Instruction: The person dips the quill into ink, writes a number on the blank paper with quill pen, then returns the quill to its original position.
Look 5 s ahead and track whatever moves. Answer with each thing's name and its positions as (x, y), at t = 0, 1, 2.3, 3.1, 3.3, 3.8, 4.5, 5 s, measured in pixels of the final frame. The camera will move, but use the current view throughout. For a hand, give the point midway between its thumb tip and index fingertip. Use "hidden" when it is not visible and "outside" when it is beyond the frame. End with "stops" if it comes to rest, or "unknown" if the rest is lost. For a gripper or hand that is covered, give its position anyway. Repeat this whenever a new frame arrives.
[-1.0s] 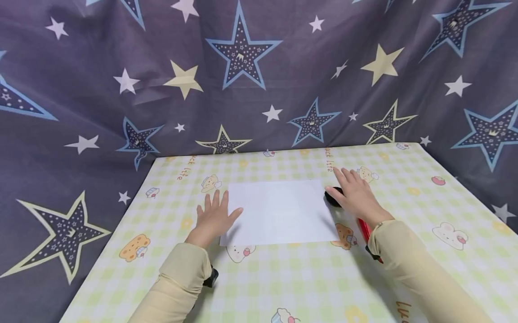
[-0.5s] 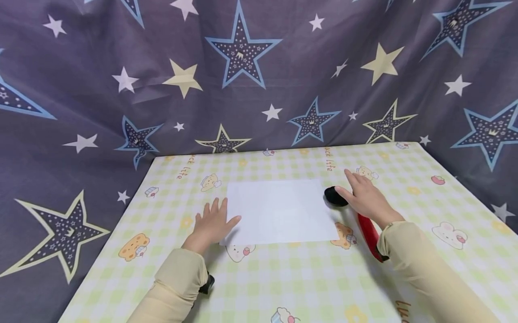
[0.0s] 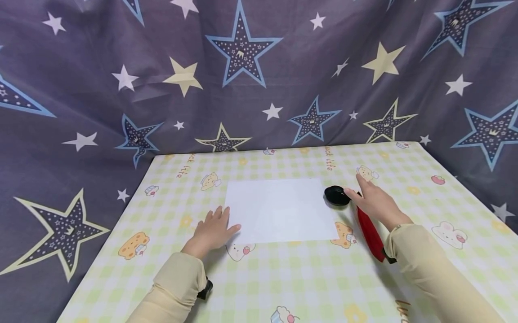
red feather quill pen: (367, 227) (367, 227) (367, 226) (367, 218) (367, 217) (365, 216) (353, 205) (361, 181)
left hand: (228, 214) (238, 223) unknown
right hand: (342, 181) (350, 201) (351, 216) (349, 198) (349, 197) (350, 196) (351, 199) (350, 191)

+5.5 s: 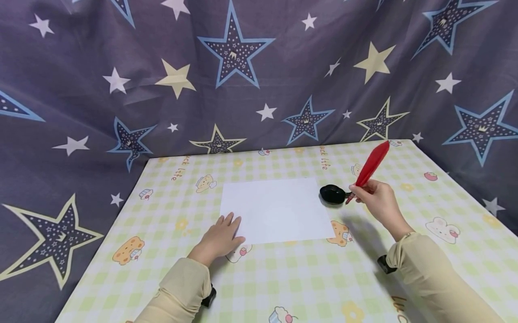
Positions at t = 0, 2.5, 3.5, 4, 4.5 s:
red feather quill pen: (368, 170) (368, 184) (368, 176) (357, 165) (347, 158)
right hand: (344, 187) (341, 191) (340, 183) (330, 172) (321, 166)

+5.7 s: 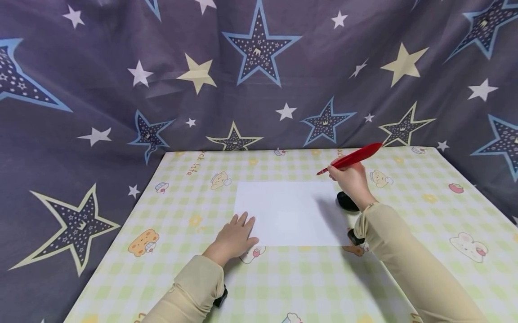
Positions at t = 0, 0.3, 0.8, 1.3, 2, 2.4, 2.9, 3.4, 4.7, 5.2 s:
red feather quill pen: (350, 160) (346, 159) (338, 159) (330, 162) (323, 165) (321, 166) (317, 169) (313, 171) (311, 174) (310, 176)
right hand: (322, 165) (319, 166) (312, 166) (306, 169) (301, 172) (298, 174) (296, 176) (293, 178) (290, 180) (289, 182)

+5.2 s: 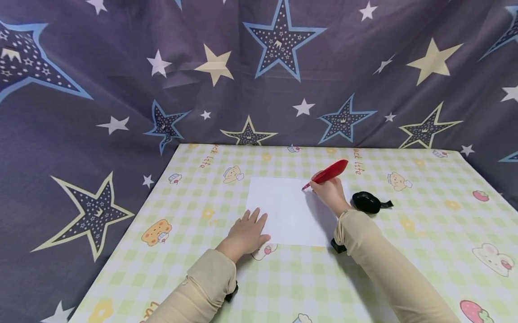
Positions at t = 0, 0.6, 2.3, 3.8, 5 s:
red feather quill pen: (326, 175) (326, 176) (326, 181) (326, 186) (328, 189)
right hand: (304, 181) (304, 183) (305, 188) (305, 194) (307, 200)

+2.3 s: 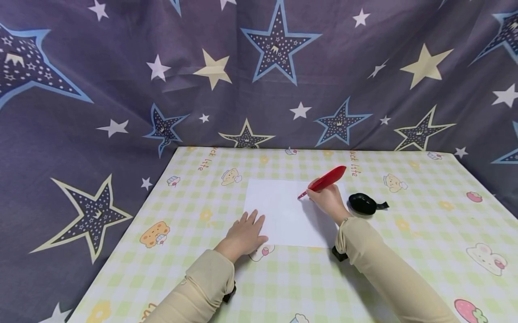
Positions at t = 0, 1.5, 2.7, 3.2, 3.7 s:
red feather quill pen: (323, 182) (323, 188) (324, 190) (326, 192) (328, 194)
right hand: (302, 189) (302, 196) (304, 201) (305, 204) (307, 206)

